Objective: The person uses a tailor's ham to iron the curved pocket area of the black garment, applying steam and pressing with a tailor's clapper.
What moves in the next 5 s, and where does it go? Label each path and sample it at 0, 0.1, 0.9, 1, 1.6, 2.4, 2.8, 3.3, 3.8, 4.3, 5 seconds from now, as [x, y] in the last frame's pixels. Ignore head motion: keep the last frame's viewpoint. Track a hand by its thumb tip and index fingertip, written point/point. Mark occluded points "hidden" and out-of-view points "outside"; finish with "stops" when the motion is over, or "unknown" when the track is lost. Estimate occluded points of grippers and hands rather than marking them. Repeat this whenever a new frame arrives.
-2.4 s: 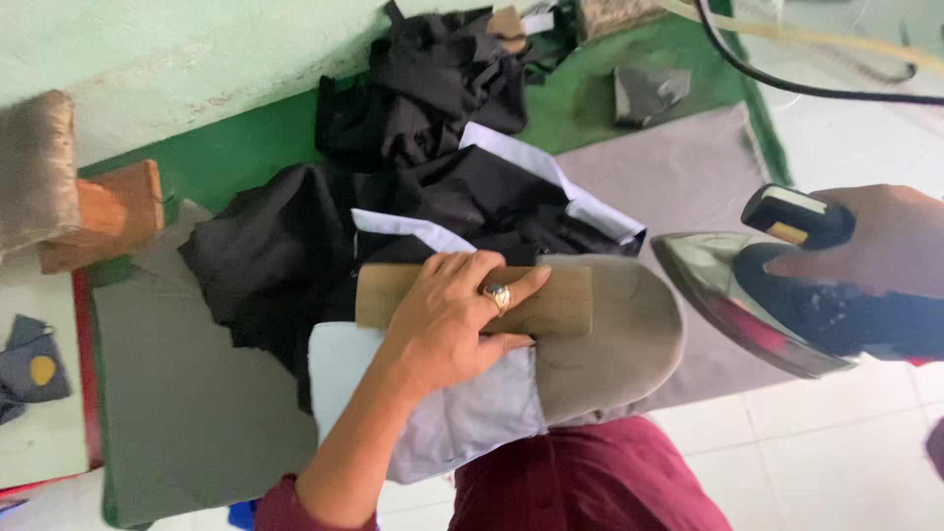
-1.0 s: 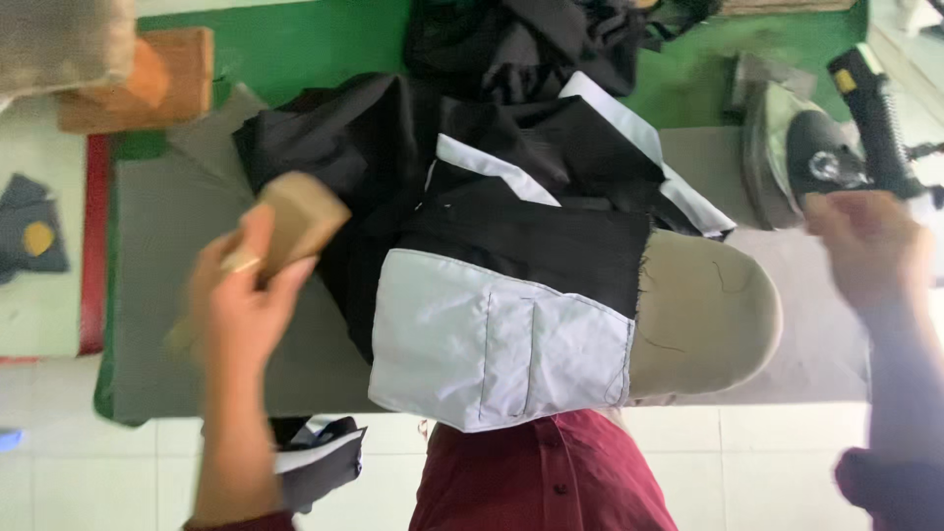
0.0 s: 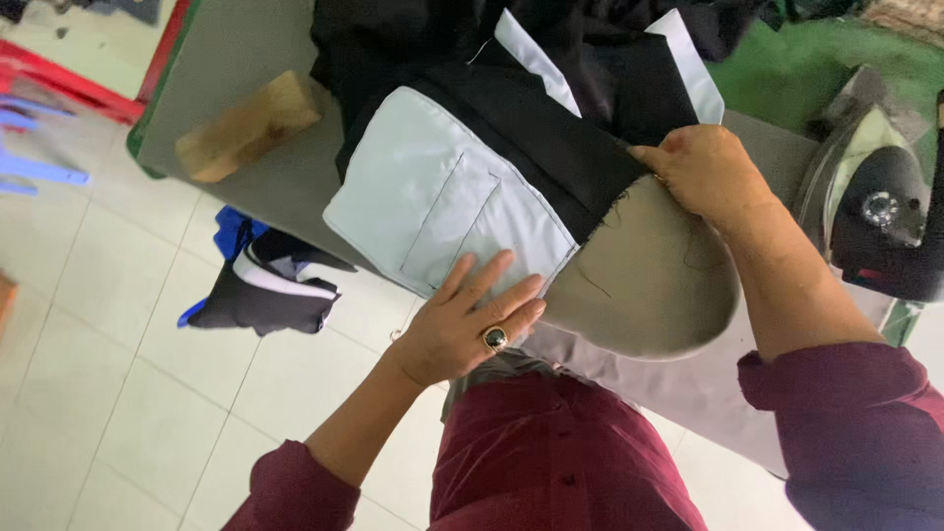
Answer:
steam iron with black handle: [881, 207] [881, 207] [881, 207] [881, 207] [881, 207] [881, 207] [881, 207] [881, 207] [895, 203] [791, 334] [578, 168]
black garment with white pocket lining: [509, 125] [510, 135] [563, 179] [559, 168] [544, 161] [517, 143] [508, 135] stops
left hand: [539, 337]/[556, 318] [567, 371]/[583, 347] [671, 353]/[696, 306] [661, 351]/[687, 282] [527, 156]/[531, 154] [360, 96]/[385, 95] [408, 186]/[388, 133] [567, 216]/[564, 180] [608, 284]/[601, 232] [589, 261]/[581, 211] [453, 124]/[449, 98]
right hand: [644, 157]/[662, 178] [668, 183]/[682, 195] [718, 369]/[729, 334] [740, 328]/[713, 349] [595, 258]/[615, 215] [565, 272]/[573, 190] [557, 278]/[568, 198] [589, 264]/[602, 181] [921, 146]/[925, 190] [830, 326]/[891, 306] [515, 117]/[621, 147]

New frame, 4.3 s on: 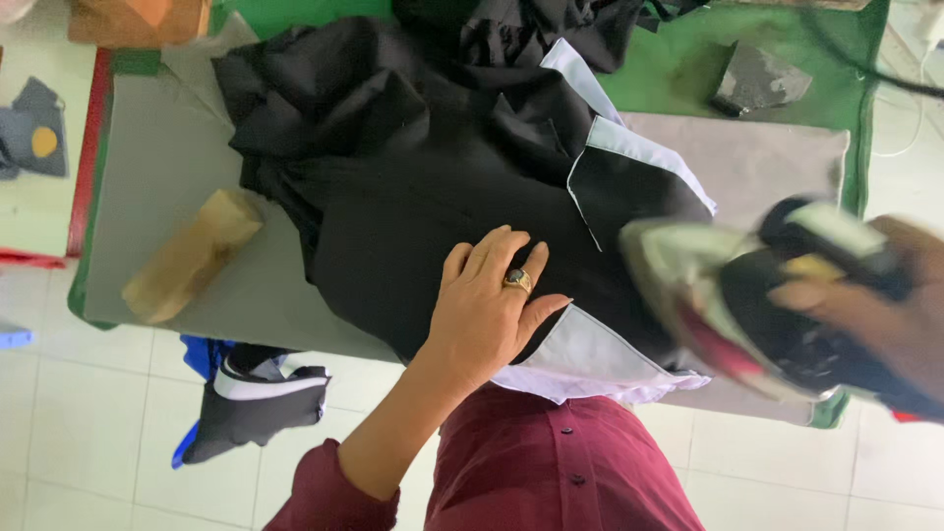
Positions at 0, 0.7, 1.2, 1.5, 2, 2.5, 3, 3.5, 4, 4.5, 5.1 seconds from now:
steam iron with black handle: [760, 307] [528, 231] [436, 200] [392, 197] [354, 193] [534, 259] [662, 297] [676, 324] [612, 288] [492, 237] [376, 213]
left hand: [566, 303]/[544, 256] [401, 208]/[389, 184] [385, 293]/[325, 253] [385, 340]/[327, 302] [378, 345]/[366, 350] [455, 322]/[393, 286] [562, 394]/[558, 340] [556, 403]/[553, 352] [505, 377]/[496, 334] [422, 339]/[371, 283] [291, 314]/[285, 318]
right hand: [790, 293]/[833, 259] [462, 204]/[564, 203] [330, 165]/[432, 138] [281, 167]/[371, 140] [248, 178]/[339, 146] [436, 255]/[537, 226] [620, 283]/[710, 255] [656, 352]/[739, 312] [568, 257]/[664, 256] [408, 194]/[516, 183] [272, 182]/[374, 161]

